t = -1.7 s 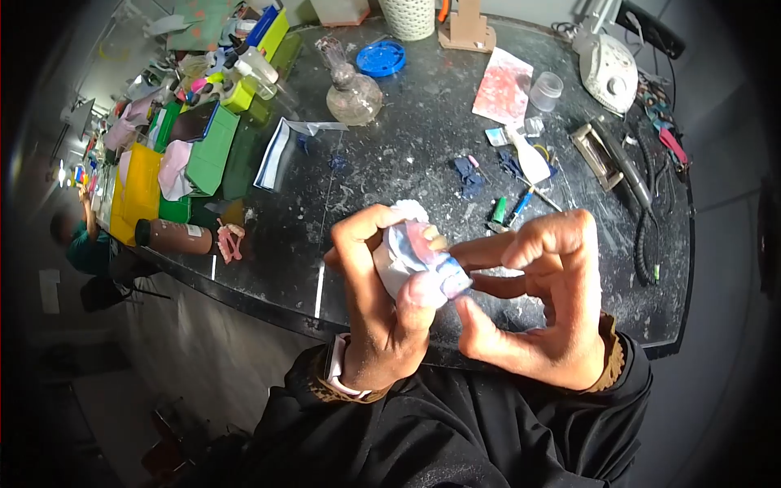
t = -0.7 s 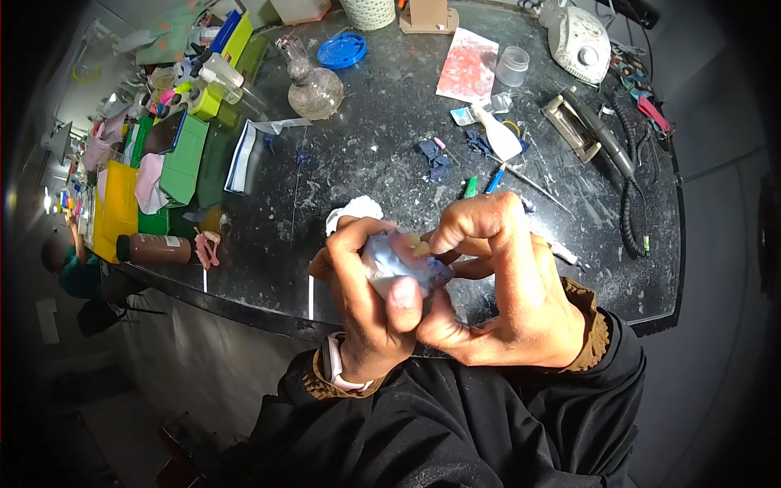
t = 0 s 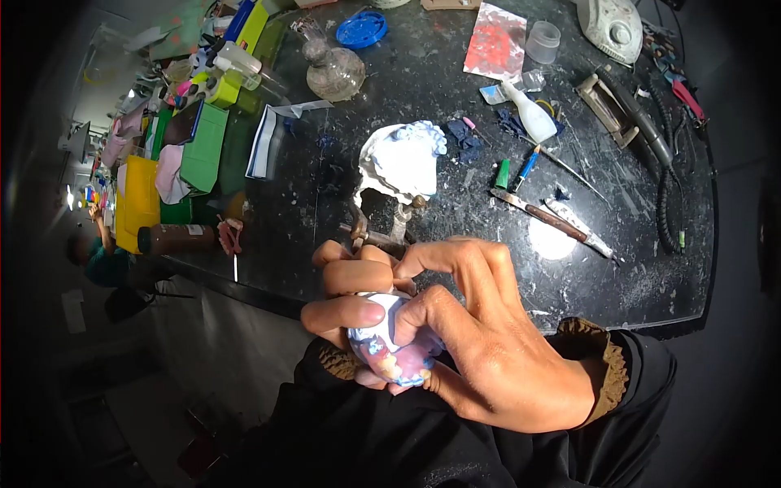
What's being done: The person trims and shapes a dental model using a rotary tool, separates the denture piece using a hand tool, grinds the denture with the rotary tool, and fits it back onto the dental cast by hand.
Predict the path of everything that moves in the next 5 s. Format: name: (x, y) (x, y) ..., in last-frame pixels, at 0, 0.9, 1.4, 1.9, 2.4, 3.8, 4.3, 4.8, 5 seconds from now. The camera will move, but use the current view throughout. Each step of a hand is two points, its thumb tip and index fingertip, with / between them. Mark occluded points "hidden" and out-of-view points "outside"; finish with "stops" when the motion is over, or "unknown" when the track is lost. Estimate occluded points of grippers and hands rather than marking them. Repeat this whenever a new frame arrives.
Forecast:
plaster dental casts on metal articulator: (388, 229) (386, 214) (393, 216) (380, 252) (417, 272) (436, 280) (435, 278) stops
pink partial denture: (398, 360) (449, 294) (463, 288) (359, 254) (390, 301) (409, 322) (412, 316) stops
wooden-handled wax knife: (552, 221) (552, 221) (552, 221) (552, 221) (552, 221) (531, 325) stops
left hand: (377, 400)/(369, 305) (452, 355)/(435, 248) (458, 345)/(448, 248) (262, 250)/(337, 188) (436, 349)/(389, 247) (450, 384)/(457, 315) (449, 381)/(459, 305) (447, 382)/(450, 291) (449, 375)/(440, 286)
right hand: (414, 367)/(412, 335) (440, 336)/(454, 273) (456, 322)/(457, 226) (462, 312)/(464, 229) (455, 315)/(433, 284) (524, 323)/(498, 305) (515, 327)/(493, 302) stops

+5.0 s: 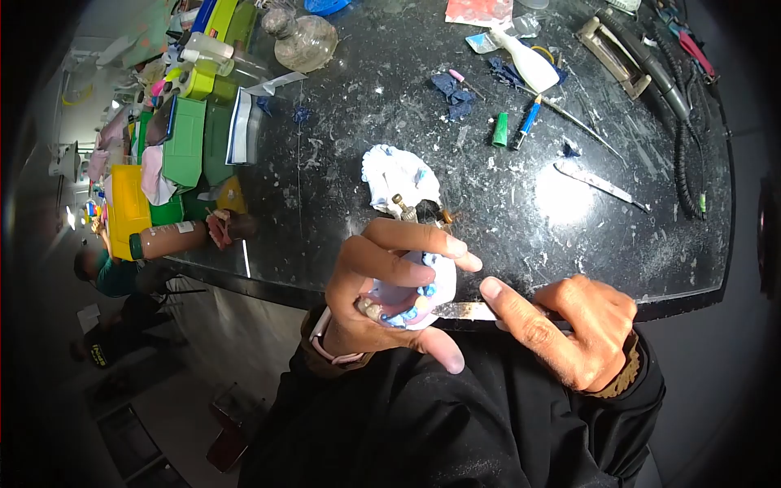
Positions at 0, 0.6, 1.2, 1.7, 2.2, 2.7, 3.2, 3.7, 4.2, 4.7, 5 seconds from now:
plaster dental casts on metal articulator: (415, 259) (423, 261) (407, 218) (404, 207) (387, 196) (390, 186) (394, 154) (415, 151) stops
pink partial denture: (393, 305) (407, 313) (392, 308) (417, 259) (442, 247) (502, 291) (491, 311) (476, 204) (498, 209) (497, 212) (469, 207)
wooden-handled wax knife: (543, 316) (537, 299) (577, 158) stops
left hand: (446, 373)/(424, 272) (455, 378)/(436, 281) (447, 347)/(405, 277) (415, 306)/(363, 223) (386, 292)/(312, 181) (395, 252)/(317, 159) (396, 141)/(359, 105) (430, 114)/(403, 114) (487, 306)/(461, 172) (502, 279)/(459, 153) (486, 234)/(460, 154)
right hand: (518, 311)/(490, 283) (550, 299)/(537, 263) (430, 339)/(410, 279) (459, 274)/(435, 238) (521, 214)/(443, 223) (557, 214)/(463, 254) (554, 238)/(472, 277) (502, 287)/(504, 206) (526, 269)/(533, 192) (508, 266)/(520, 201) (568, 215)/(597, 122)

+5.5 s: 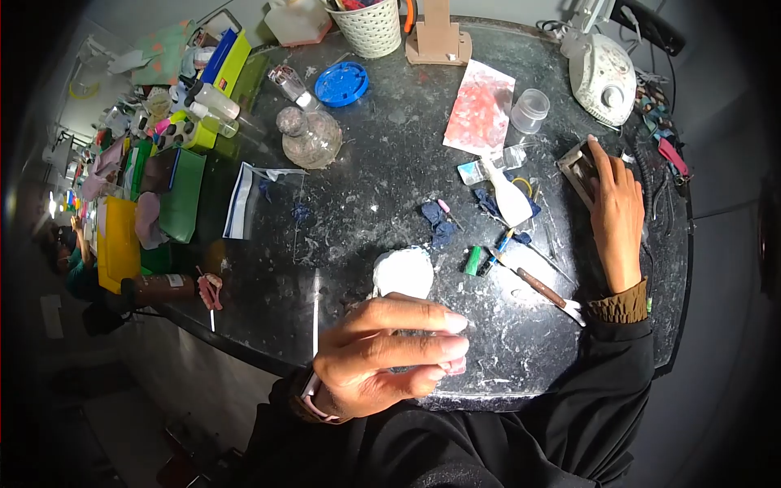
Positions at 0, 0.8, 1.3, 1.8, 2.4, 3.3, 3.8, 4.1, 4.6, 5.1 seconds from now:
pink partial denture: (451, 364) (481, 365) (484, 358) (485, 359) (485, 355) (480, 348) (490, 362) stops
rotary tool handpiece with coiled cord: (619, 189) (536, 348) (536, 348) (536, 351) (535, 350) (538, 360) (540, 355) (549, 346) (539, 349) (535, 353)
left hand: (452, 366)/(455, 338) (474, 359)/(489, 341) (483, 352)/(481, 341) (483, 352)/(478, 340) (483, 350)/(478, 336) (488, 359)/(487, 354) (486, 358)/(481, 339) (473, 348)/(474, 335) (475, 345)/(481, 331) (483, 357)/(480, 338)
right hand: (606, 184)/(598, 139) (475, 362)/(536, 328) (477, 349)/(533, 325) (477, 352)/(533, 321) (476, 353)/(534, 322) (478, 358)/(534, 328) (477, 359)/(535, 326) (485, 361)/(543, 324) (480, 359)/(534, 322) (482, 357)/(536, 323)

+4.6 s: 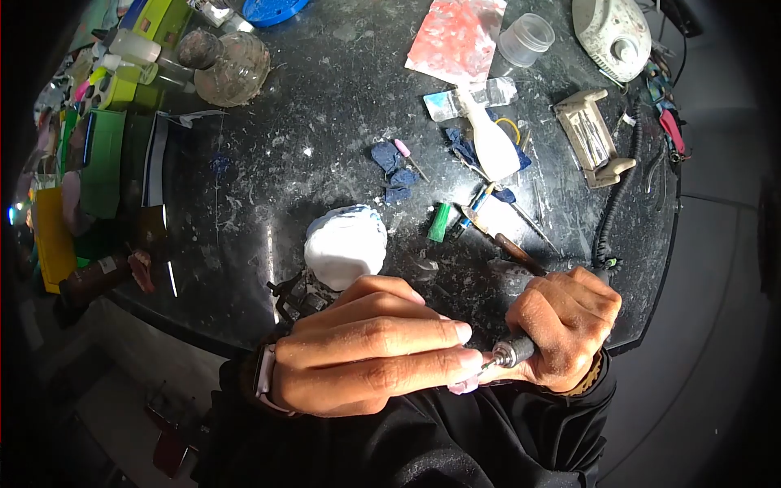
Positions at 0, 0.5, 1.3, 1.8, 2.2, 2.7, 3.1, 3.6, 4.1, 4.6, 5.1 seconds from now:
pink partial denture: (464, 384) (465, 384) (450, 356) (445, 357) (445, 357) (446, 357) (446, 360) (444, 356) (445, 362) (450, 364) (456, 383)
rotary tool handpiece with coiled cord: (522, 346) (519, 349) (531, 334) (517, 332) (514, 333) (517, 334) (516, 336) (514, 335) (517, 340) (514, 342) (524, 346)
left hand: (448, 361)/(461, 358) (458, 373)/(458, 366) (444, 374)/(438, 340) (442, 372)/(441, 330) (444, 371)/(440, 334) (443, 368)/(443, 331) (440, 369)/(437, 337) (445, 362)/(440, 335) (441, 367)/(451, 335) (445, 369)/(456, 336) (453, 397)/(456, 364)
right hand: (453, 367)/(523, 325) (455, 364)/(526, 325) (446, 385)/(552, 329) (439, 378)/(541, 330) (439, 378)/(538, 331) (440, 377)/(543, 330) (442, 377)/(543, 331) (439, 376)/(540, 333) (439, 376)/(539, 331) (438, 373)/(530, 330) (460, 374)/(534, 320)

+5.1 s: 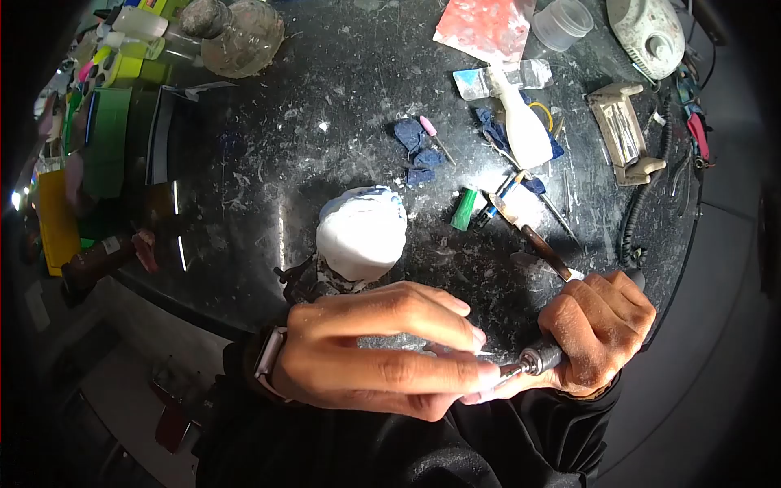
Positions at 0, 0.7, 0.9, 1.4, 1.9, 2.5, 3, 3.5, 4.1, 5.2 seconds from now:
pink partial denture: (478, 394) (490, 404) (489, 403) (483, 404) (480, 401) (460, 408) (475, 383) (468, 401) (469, 393) (176, 241)
rotary tool handpiece with coiled cord: (548, 353) (543, 370) (533, 372) (545, 363) (536, 362) (562, 354) (616, 324) (545, 388) (602, 357) hidden
left hand: (473, 408)/(480, 374) (465, 406)/(478, 405) (466, 401)/(478, 398) (460, 420)/(476, 395) (450, 408)/(489, 387) (471, 413)/(470, 400) (469, 414)/(474, 404) (460, 412)/(485, 418) (459, 417)/(459, 422) (110, 289)/(105, 291)
right hand: (479, 378)/(560, 325) (513, 359)/(548, 334) (484, 377)/(549, 333) (484, 386)/(557, 328) (481, 371)/(543, 323) (498, 378)/(571, 329) (518, 376)/(619, 318) (476, 400)/(561, 370) (512, 376)/(608, 342) (645, 115)/(680, 104)

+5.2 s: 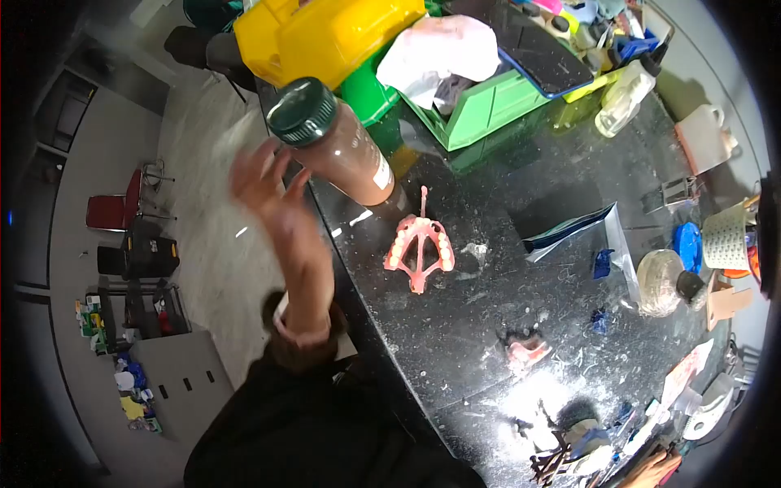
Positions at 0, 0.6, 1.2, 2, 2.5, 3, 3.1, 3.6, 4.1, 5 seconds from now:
brown drink bottle with green cap: (333, 144) (369, 260) (420, 404) (436, 335) (422, 347) (417, 356) (416, 358) (423, 358) (434, 349) (440, 369)
left hand: (304, 193)/(281, 171) (244, 192)/(470, 219) (292, 314)/(545, 337) (348, 252)/(514, 280) (329, 265)/(513, 297) unknown

